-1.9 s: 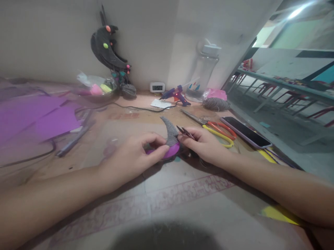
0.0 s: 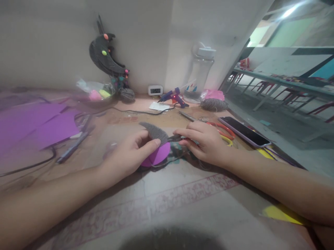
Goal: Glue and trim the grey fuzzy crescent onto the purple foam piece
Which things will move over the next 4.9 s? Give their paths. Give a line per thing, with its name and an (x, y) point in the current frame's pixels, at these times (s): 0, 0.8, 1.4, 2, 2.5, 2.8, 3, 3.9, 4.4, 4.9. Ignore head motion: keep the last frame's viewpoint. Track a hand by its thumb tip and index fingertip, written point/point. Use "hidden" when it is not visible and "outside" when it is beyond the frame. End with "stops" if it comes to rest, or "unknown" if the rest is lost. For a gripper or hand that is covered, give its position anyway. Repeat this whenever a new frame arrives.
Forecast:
small pink thread snips: (179, 138) (180, 138) (180, 137) (179, 139) (178, 139) (178, 140) (178, 140) (178, 140) (182, 131) (173, 127)
left hand: (162, 140)/(159, 146) (163, 141)/(163, 145) (162, 138)/(160, 144) (160, 141)/(159, 147) (161, 141)/(160, 147) (161, 141)/(159, 147) (162, 141)/(161, 147) (161, 141)/(158, 149) (162, 141)/(160, 148) (162, 135)/(161, 138)
right hand: (180, 142)/(174, 134) (181, 142)/(174, 138) (180, 140)/(174, 136) (180, 143)/(173, 136) (180, 143)/(174, 136) (180, 144)/(175, 137) (181, 143)/(175, 137) (179, 144)/(174, 138) (182, 136)/(178, 130) (181, 127)/(176, 113)

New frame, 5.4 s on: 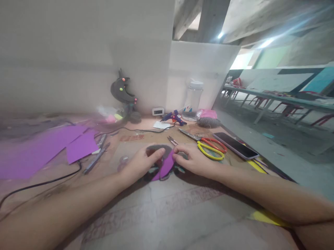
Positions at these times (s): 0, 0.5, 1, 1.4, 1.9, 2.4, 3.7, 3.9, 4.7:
purple foam crescent wrapped in grey yarn: (166, 158) (171, 151) (169, 149) (169, 151) (164, 149) (165, 153) stops
blue hot glue gun: (173, 117) (173, 117) (172, 116) (180, 111) (199, 143) (192, 158) (192, 159) (192, 158) (193, 155)
left hand: (165, 149)/(162, 156) (163, 148)/(163, 159) (161, 145)/(158, 155) (161, 146)/(156, 155) (159, 145)/(155, 151) (161, 148)/(157, 153) stops
right hand: (173, 157)/(172, 160) (181, 130)/(178, 123) (172, 120)/(174, 118) (179, 118)/(180, 118) (190, 149)/(192, 151) (184, 166)/(191, 165) (184, 164)/(191, 164) (185, 164)/(193, 164) (186, 160)/(196, 161)

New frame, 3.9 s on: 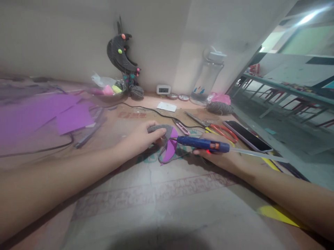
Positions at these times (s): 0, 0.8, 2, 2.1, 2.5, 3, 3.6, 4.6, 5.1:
purple foam crescent wrapped in grey yarn: (170, 136) (171, 136) (174, 139) (175, 138) (178, 134) (178, 136) (175, 133) (164, 117) (169, 126)
blue hot glue gun: (204, 144) (205, 141) (207, 135) (210, 132) (219, 114) (184, 93) (178, 98) stops
loose grey yarn strand: (206, 154) (206, 154) (206, 154) (206, 154) (206, 154) (206, 154) (206, 154) (179, 146) (179, 146)
left hand: (167, 130)/(161, 137) (168, 132)/(162, 136) (170, 132)/(166, 138) (170, 132)/(165, 138) (168, 128)/(165, 137) (169, 129)/(165, 140) (165, 125)/(161, 137) (154, 112)/(158, 125) (162, 121)/(159, 132)
right hand: (192, 150)/(201, 151) (194, 146)/(205, 148) (195, 140)/(201, 139) (199, 137)/(203, 138) (211, 120)/(211, 117) (181, 98)/(183, 96) (186, 100)/(187, 96) (171, 154)/(167, 140) (189, 145)/(177, 148)

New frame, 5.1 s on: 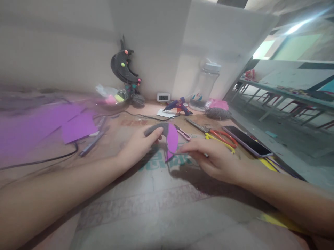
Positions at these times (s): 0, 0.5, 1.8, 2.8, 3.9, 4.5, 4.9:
purple foam crescent wrapped in grey yarn: (170, 133) (172, 141) (169, 146) stops
loose grey yarn strand: (180, 152) (199, 124) (181, 145) (182, 144) (181, 149) (188, 145) (183, 143)
left hand: (163, 128)/(160, 139) (168, 135)/(163, 143) (170, 138)/(159, 151) (173, 143)/(163, 154) (173, 141)/(164, 154) (171, 141)/(160, 154) (171, 140)/(159, 152)
right hand: (190, 152)/(178, 154) (200, 119)/(194, 111) (183, 144)/(181, 146) (181, 142)/(182, 143) (176, 149)/(180, 153) (184, 134)/(187, 146) (183, 139)/(179, 131)

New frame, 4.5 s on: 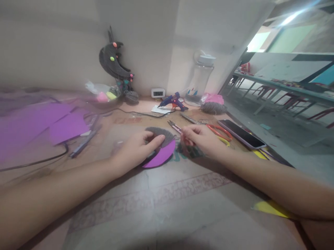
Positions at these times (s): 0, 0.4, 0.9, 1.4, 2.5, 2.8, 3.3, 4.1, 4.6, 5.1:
loose grey yarn strand: (183, 140) (177, 139) (177, 139) (176, 139) hidden hidden hidden (179, 138) hidden hidden
left hand: (165, 137)/(154, 151) (165, 136)/(153, 149) (166, 138)/(156, 150) (165, 136)/(154, 149) (167, 140)/(154, 153) (167, 140)/(155, 152) (167, 140)/(154, 152) (166, 138)/(160, 149) (167, 140)/(165, 148) (168, 143)/(166, 147)
right hand: (178, 130)/(182, 142) (177, 135)/(173, 127) (172, 145)/(170, 143) (175, 142)/(172, 133) (171, 147)/(173, 143) (172, 146)/(174, 146) (174, 142)/(176, 148) (181, 128)/(177, 132) (173, 144)/(173, 147) (174, 146)/(174, 151)

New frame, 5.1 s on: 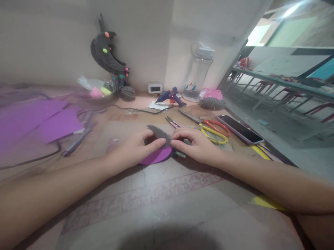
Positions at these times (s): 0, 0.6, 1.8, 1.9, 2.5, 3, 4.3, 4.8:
small pink thread snips: (173, 123) (172, 124) (176, 135) stops
left hand: (166, 140)/(164, 143) (165, 138)/(165, 141) (161, 134)/(157, 141) (161, 134)/(157, 140) (159, 135)/(158, 140) (159, 135)/(159, 140) (162, 134)/(160, 142) (162, 135)/(159, 142)
right hand: (171, 142)/(172, 148) (181, 125)/(176, 125) (181, 136)/(176, 132) stops

